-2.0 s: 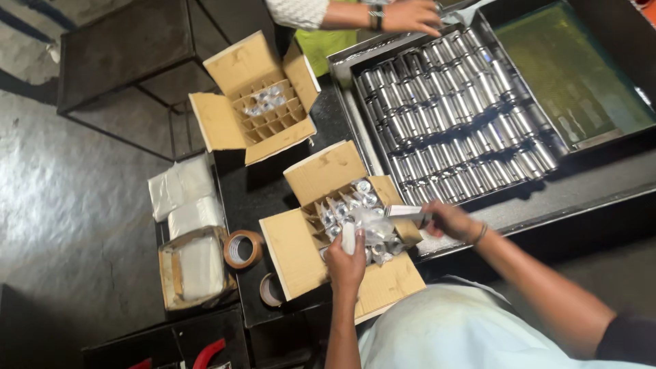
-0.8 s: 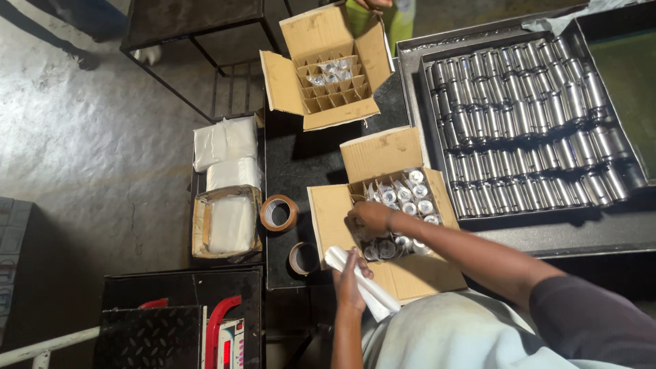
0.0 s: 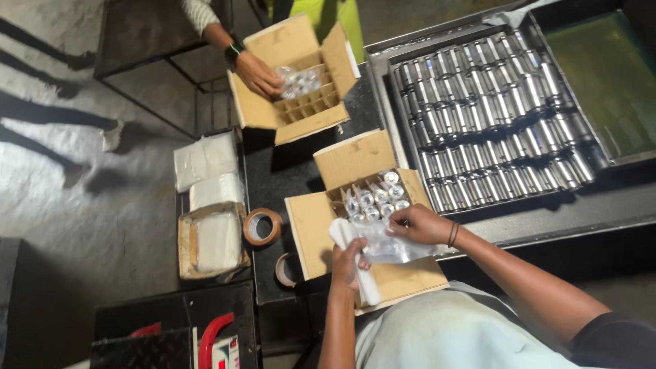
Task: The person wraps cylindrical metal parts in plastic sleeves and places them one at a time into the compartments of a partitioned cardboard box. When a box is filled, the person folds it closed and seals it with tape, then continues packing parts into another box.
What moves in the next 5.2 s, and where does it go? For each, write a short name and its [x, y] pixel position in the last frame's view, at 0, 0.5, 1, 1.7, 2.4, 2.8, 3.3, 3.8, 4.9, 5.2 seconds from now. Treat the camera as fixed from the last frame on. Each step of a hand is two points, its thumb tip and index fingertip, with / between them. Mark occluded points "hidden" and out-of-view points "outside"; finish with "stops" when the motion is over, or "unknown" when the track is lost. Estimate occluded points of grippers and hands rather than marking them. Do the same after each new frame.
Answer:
bundle of plastic sleeves: [355, 258] [367, 239] [391, 245] [372, 230] [381, 261] [349, 291] [352, 275] [390, 251] [388, 245] [383, 250]
shiny metal cylinder: hidden hidden hidden [536, 145] [392, 227] [339, 217] [344, 214] [344, 214] hidden hidden
shiny metal cylinder: hidden hidden hidden hidden hidden hidden hidden hidden [410, 229] [395, 226]
clear plastic sleeve: [398, 244] [416, 209] [415, 234] [391, 214] [378, 232] [339, 217] [344, 214] [344, 214] hidden hidden
clear plastic sleeve: hidden hidden hidden hidden hidden hidden hidden [421, 262] [367, 218] [377, 224]
left hand: [363, 235]/[362, 230] [394, 234]/[386, 236] [410, 229]/[403, 226] [388, 229]/[381, 230] [382, 235]/[384, 232] [339, 261]/[341, 265] [345, 255]/[351, 246] [406, 239]/[403, 241] [398, 245]/[395, 237] [396, 246]/[397, 245]
right hand: [389, 232]/[396, 232] [428, 227]/[420, 192] [420, 251]/[410, 200] [527, 154]/[551, 155] [400, 237]/[396, 225] [343, 232]/[336, 223] [350, 236]/[347, 225] [414, 244]/[402, 219] [416, 235]/[424, 234] [404, 233]/[401, 222]

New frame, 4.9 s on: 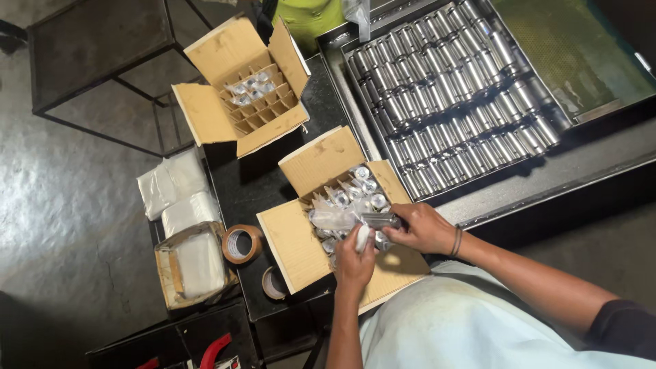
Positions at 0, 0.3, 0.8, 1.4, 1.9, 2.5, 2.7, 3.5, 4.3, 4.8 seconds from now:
bundle of plastic sleeves: [362, 239] [357, 244] [339, 279] [357, 248] [359, 215] [343, 224] [348, 220] [339, 272] [344, 248] [350, 244]
shiny metal cylinder: [380, 219] [365, 219] [342, 212] [306, 202] [306, 202] [306, 202] [306, 202] hidden hidden hidden
shiny metal cylinder: hidden hidden hidden hidden hidden [411, 128] [379, 205] [324, 191] stops
clear plastic sleeve: [336, 216] [347, 221] [328, 208] [306, 202] [306, 202] [306, 202] [306, 202] hidden hidden hidden
clear plastic sleeve: hidden hidden hidden hidden [378, 208] [362, 208] [351, 202] [317, 194] [324, 193] [324, 193]
clear plastic sleeve: hidden hidden hidden hidden hidden hidden hidden hidden [344, 243] [378, 196]
left hand: [372, 237]/[368, 229] [370, 239]/[371, 237] [322, 249]/[329, 253] [338, 237]/[341, 223] [373, 220]/[368, 218] [351, 218]/[345, 225] [362, 226]/[357, 216] [328, 245]/[329, 247] [343, 224]/[349, 213] [344, 219]/[353, 220]
right hand: [388, 224]/[396, 220] [375, 224]/[371, 213] [346, 223]/[344, 206] [352, 228]/[351, 222] [386, 217]/[375, 189] [425, 128]/[424, 141] [397, 205]/[400, 212] [325, 195]/[321, 178] [371, 199]/[376, 209] [395, 193]/[387, 189]

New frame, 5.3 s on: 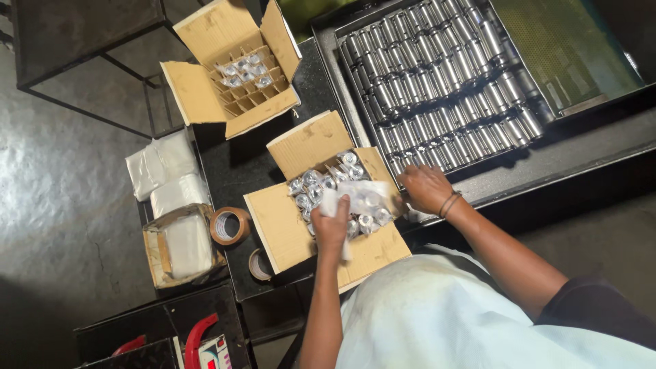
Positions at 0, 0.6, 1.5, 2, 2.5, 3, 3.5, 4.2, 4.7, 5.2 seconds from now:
bundle of plastic sleeves: [332, 210] [314, 224] [324, 259] [342, 246] [342, 254] [335, 242] [311, 224] [325, 216] [341, 235] [325, 254]
shiny metal cylinder: hidden [382, 95] [356, 194] [330, 174] [328, 173] hidden hidden hidden hidden hidden
shiny metal cylinder: hidden hidden hidden hidden hidden hidden [396, 129] [374, 179] [353, 206] [337, 173]
clear plastic sleeve: [364, 196] [336, 204] [338, 193] [328, 175] [328, 173] hidden hidden hidden hidden hidden
clear plastic sleeve: hidden hidden hidden hidden hidden [363, 213] [332, 223] [344, 193] [345, 209] [337, 173]
left hand: [352, 202]/[349, 201] [326, 217]/[321, 219] [310, 229]/[316, 235] [336, 227]/[341, 224] [334, 236]/[343, 228] [338, 213]/[337, 208] [326, 221]/[318, 226] [338, 208]/[337, 211] [343, 213]/[346, 208] [328, 229]/[330, 232]
right hand: [399, 199]/[400, 185] [371, 107]/[389, 96] [351, 203]/[349, 186] [331, 183]/[326, 168] [322, 164]/[329, 154] [356, 205]/[364, 213] [385, 136]/[398, 114] [388, 166]/[385, 186] [362, 208]/[355, 202] [339, 183]/[331, 164]

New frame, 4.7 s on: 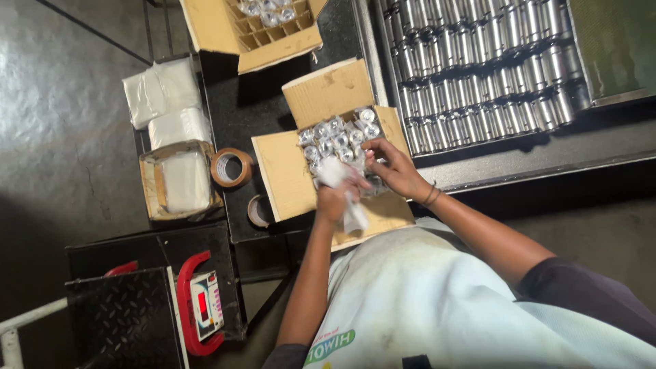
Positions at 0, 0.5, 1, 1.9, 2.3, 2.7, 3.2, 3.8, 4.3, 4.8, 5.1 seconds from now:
partitioned white cardboard box: [343, 156] [343, 156] [343, 156] [343, 156] [343, 156] [351, 164] [341, 208] [344, 210] [341, 211] [347, 202] [345, 206]
bundle of plastic sleeves: [343, 192] [323, 208] [311, 229] [312, 240] [315, 242] [315, 230] [280, 219] [315, 230] [327, 249] [324, 248] [324, 242]
thin brown tape roll: [260, 211] [260, 211] [260, 211] [260, 211] [260, 211] [260, 211] [260, 211] [260, 211] [260, 211] [287, 210] [341, 211]
shiny metal cylinder: [365, 162] [350, 127] [352, 126] [352, 126] [352, 126] [352, 126] hidden hidden hidden hidden hidden
clear plastic sleeve: [357, 164] [350, 127] [352, 126] [352, 126] [352, 126] [352, 126] hidden hidden hidden hidden hidden
left hand: [348, 170]/[352, 166] [330, 184]/[331, 187] [319, 228]/[312, 227] [328, 238]/[319, 229] [323, 235]/[319, 224] [325, 217]/[325, 225] [314, 224]/[257, 205] [342, 216]/[334, 199] [349, 226]/[342, 215] [353, 226]/[346, 211] [363, 228]/[347, 224]
right hand: [369, 168]/[362, 161] [348, 140]/[342, 118] [354, 166]/[347, 141] [329, 177]/[353, 189] [361, 221]/[354, 215] [406, 204]/[393, 205] [367, 169]/[375, 136] [363, 236]/[362, 198] [348, 211]/[344, 177] [316, 221]/[304, 211] [359, 224]/[360, 199]

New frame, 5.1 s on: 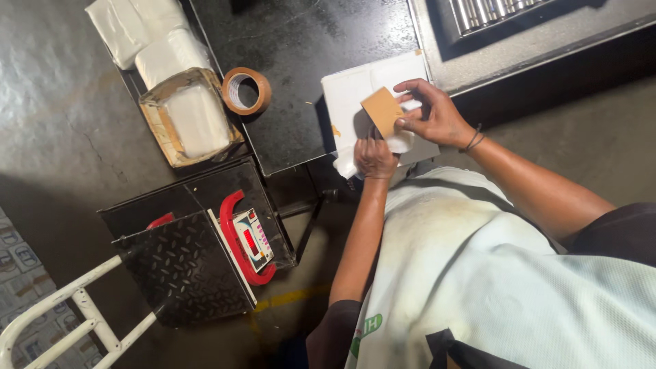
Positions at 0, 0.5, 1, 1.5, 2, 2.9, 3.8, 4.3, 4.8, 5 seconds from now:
bundle of plastic sleeves: [359, 157] [357, 153] [356, 154] [354, 152] [353, 153] [371, 152] [377, 173] [326, 237] [336, 213] [356, 177]
thin brown tape roll: [383, 112] [382, 109] [377, 104] [374, 101] [374, 104] [359, 90] [402, 175] [390, 174] [299, 139] [277, 137]
left hand: [401, 133]/[381, 132] [394, 129]/[379, 134] [384, 127]/[378, 115] [393, 129]/[379, 117] [394, 122]/[376, 111] [401, 147]/[381, 150] [387, 168]/[380, 161] [333, 223]/[331, 220] [336, 195]/[336, 195] [348, 155]/[351, 153]
right hand: [402, 125]/[401, 97] [401, 115]/[402, 114] [384, 127]/[383, 112] [391, 125]/[379, 108] [386, 121]/[383, 112] [318, 91]/[341, 84] [381, 155]/[387, 154] [388, 151]/[384, 151] [296, 169]/[293, 158] [349, 95]/[347, 76]

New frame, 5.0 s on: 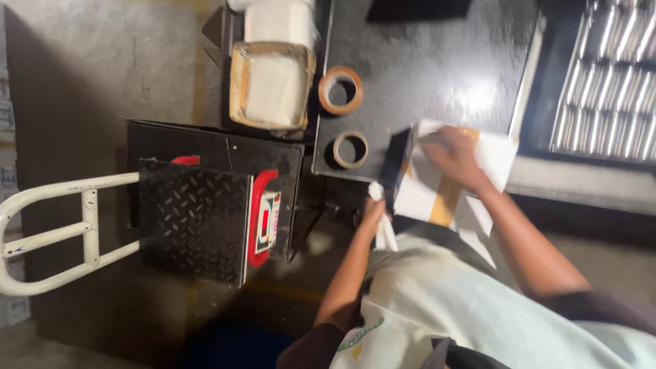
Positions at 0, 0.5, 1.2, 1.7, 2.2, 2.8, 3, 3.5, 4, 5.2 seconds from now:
partitioned white cardboard box: [456, 179] [423, 185] [198, 231] [198, 231] [243, 233] outside outside outside outside outside
bundle of plastic sleeves: [381, 213] [375, 234] [236, 269] [183, 266] [252, 263] [529, 343] [582, 326] outside outside outside
left hand: [385, 191]/[386, 190] [377, 235]/[377, 230] [246, 259]/[236, 260] [193, 254]/[184, 255] [256, 256]/[250, 256] [508, 351]/[504, 340] [580, 342]/[566, 328] outside outside outside
right hand: [426, 146]/[433, 129] [442, 117]/[434, 129] [222, 151]/[227, 156] [203, 135]/[205, 152] [206, 167]/[216, 175] outside outside outside outside outside

